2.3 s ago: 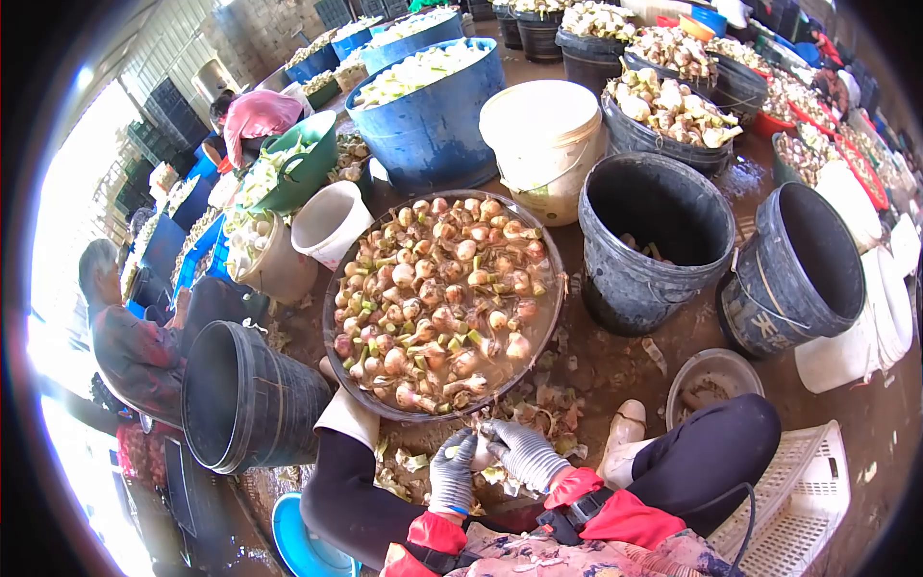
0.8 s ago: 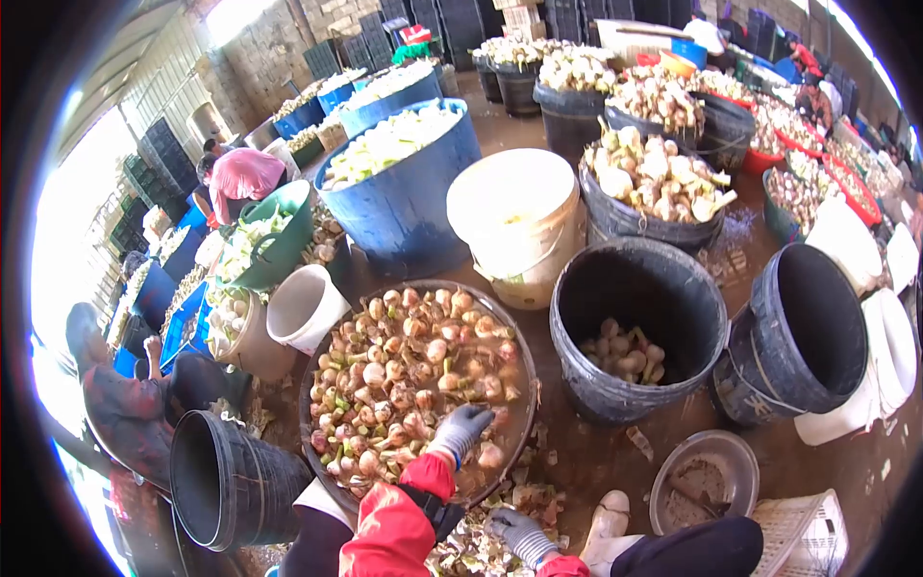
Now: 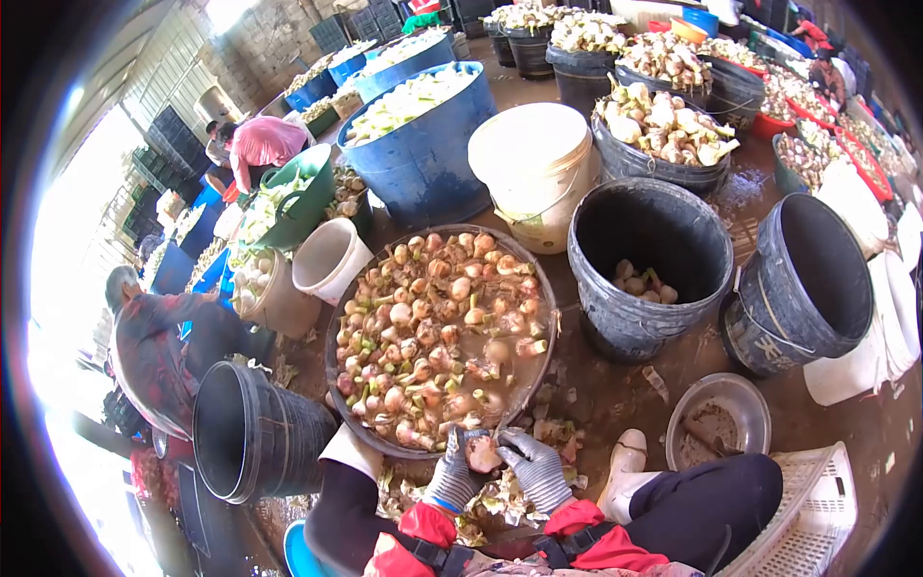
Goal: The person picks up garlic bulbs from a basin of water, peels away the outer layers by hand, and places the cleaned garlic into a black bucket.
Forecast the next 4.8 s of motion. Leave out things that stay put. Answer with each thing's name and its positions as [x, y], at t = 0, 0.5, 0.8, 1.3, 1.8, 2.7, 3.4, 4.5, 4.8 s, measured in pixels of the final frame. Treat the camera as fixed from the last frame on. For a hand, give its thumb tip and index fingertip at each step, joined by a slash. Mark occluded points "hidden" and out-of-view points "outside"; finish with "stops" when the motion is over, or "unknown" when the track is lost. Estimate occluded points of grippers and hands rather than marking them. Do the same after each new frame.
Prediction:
garlic bulb: [483, 453] [487, 479] [476, 486] [471, 478] [488, 488] [481, 477] [483, 489] [491, 494] [464, 481]
left hand: [450, 426]/[485, 432] [459, 452]/[488, 460] [457, 471]/[476, 474] [482, 491]/[465, 465] [481, 475]/[483, 467] [476, 483]/[465, 467] [470, 472]/[480, 470] [484, 500]/[479, 462] [447, 488]/[468, 454]
right hand: [503, 450]/[505, 434] [504, 464]/[497, 448] [495, 466]/[491, 450] [490, 473]/[489, 451] [492, 476]/[486, 454] [506, 464]/[507, 447] [491, 476]/[481, 458] [516, 450]/[512, 439] [534, 445]/[533, 432]

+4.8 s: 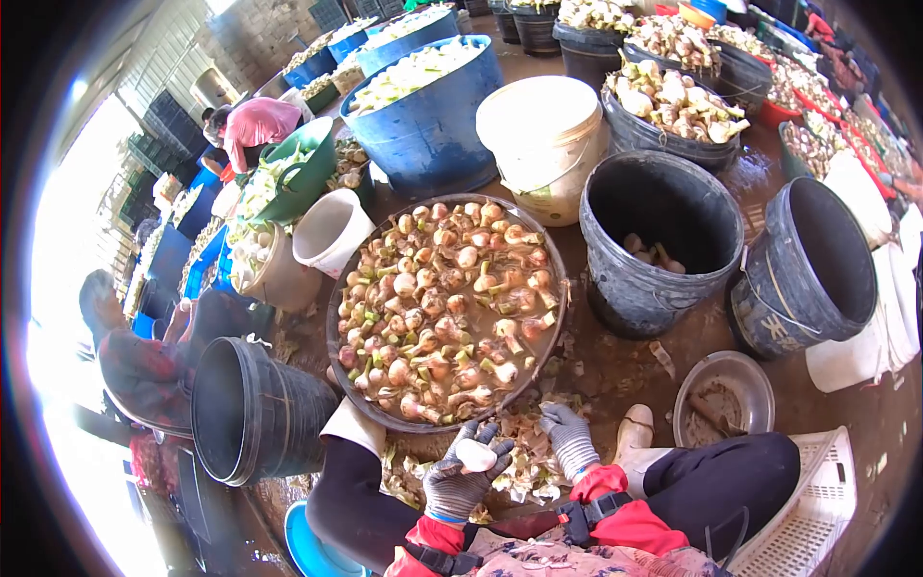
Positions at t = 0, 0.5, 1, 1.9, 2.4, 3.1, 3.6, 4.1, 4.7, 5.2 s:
garlic bulb: [476, 454] [518, 332] hidden hidden hidden hidden hidden hidden hidden hidden
garlic bulb: hidden hidden hidden [503, 437] [496, 442] [489, 438] [497, 442] [483, 438] [460, 467] [458, 452]
left hand: [459, 462]/[480, 426] [501, 308]/[510, 304] [542, 291]/[552, 275] [517, 458]/[488, 421] [512, 460]/[488, 430] [465, 448]/[473, 425] [473, 446]/[480, 425] [490, 445]/[478, 427] [438, 452]/[454, 441] [424, 440]/[463, 438]
right hand: [545, 417]/[543, 404] [548, 411]/[544, 409] [552, 402]/[549, 398] [510, 431]/[512, 409] [513, 433]/[507, 418] [511, 433]/[502, 423] [509, 433]/[505, 423] [503, 443]/[500, 429] [575, 403]/[572, 394] [520, 439]/[525, 421]

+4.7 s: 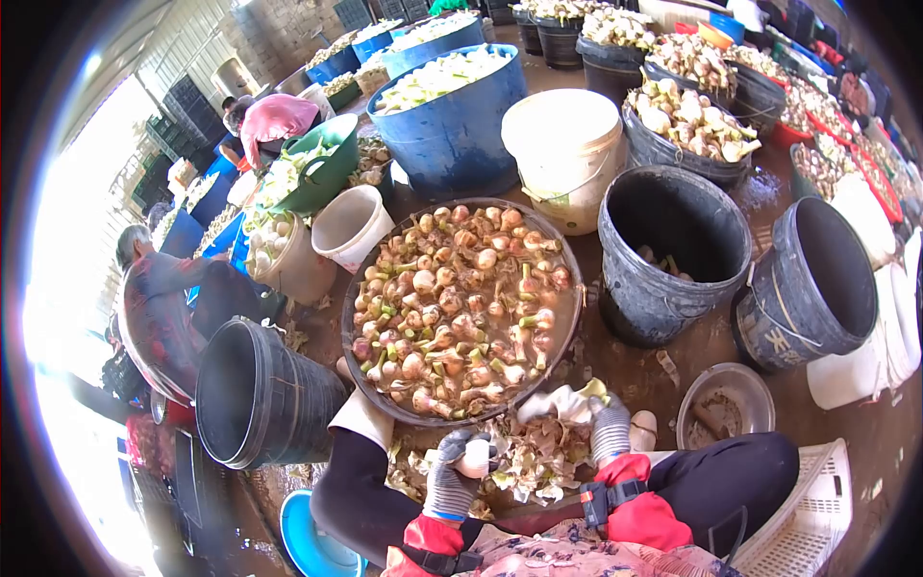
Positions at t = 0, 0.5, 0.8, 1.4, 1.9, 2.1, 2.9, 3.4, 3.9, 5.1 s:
garlic bulb: [473, 457] [470, 444] [524, 329] hidden hidden hidden hidden hidden hidden hidden
garlic bulb: hidden hidden hidden hidden [524, 404] [515, 439] [482, 434] [499, 443] [497, 451] [496, 455]
left hand: [452, 442]/[468, 432] [438, 431]/[476, 430] [543, 332]/[527, 316] [554, 339]/[544, 323] [517, 403]/[515, 387] [531, 452]/[512, 419] [460, 425]/[472, 415] [500, 438]/[482, 416] [473, 426]/[496, 425] [502, 446]/[491, 433]
right hand: [586, 401]/[583, 393] [531, 434]/[536, 418] [543, 419]/[541, 415] [553, 403]/[550, 397] [548, 401]/[546, 389] [529, 427]/[527, 410] [524, 431]/[516, 416] [514, 439]/[505, 433] [507, 450]/[506, 435] [503, 451]/[497, 433]

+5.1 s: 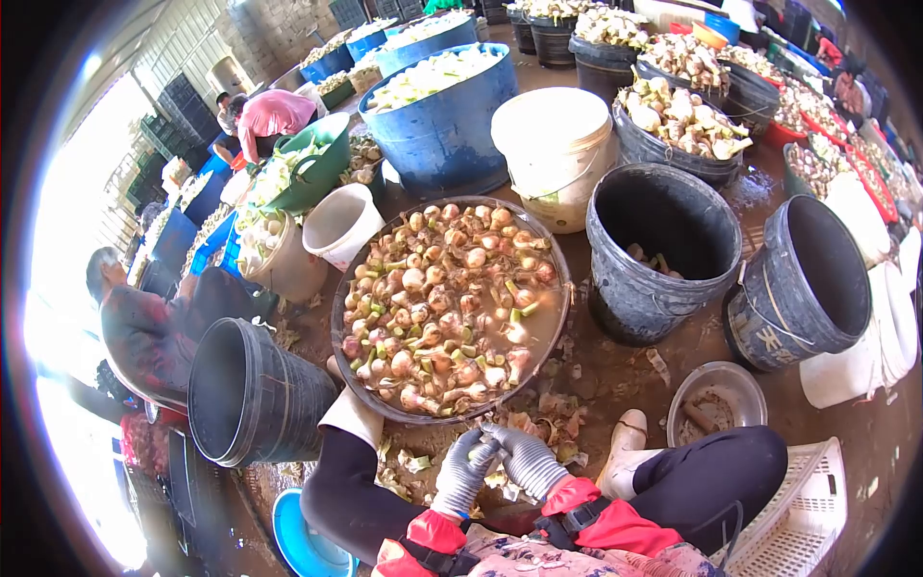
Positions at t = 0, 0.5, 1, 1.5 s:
garlic bulb: [483, 453] [471, 438] [487, 402] hidden
left hand: [489, 444]/[478, 430] [447, 427]/[458, 421] [480, 389]/[487, 389] [528, 294]/[512, 295]
right hand: [490, 448]/[483, 430] [532, 414]/[528, 391] [519, 464]/[509, 458] [514, 432]/[508, 425]

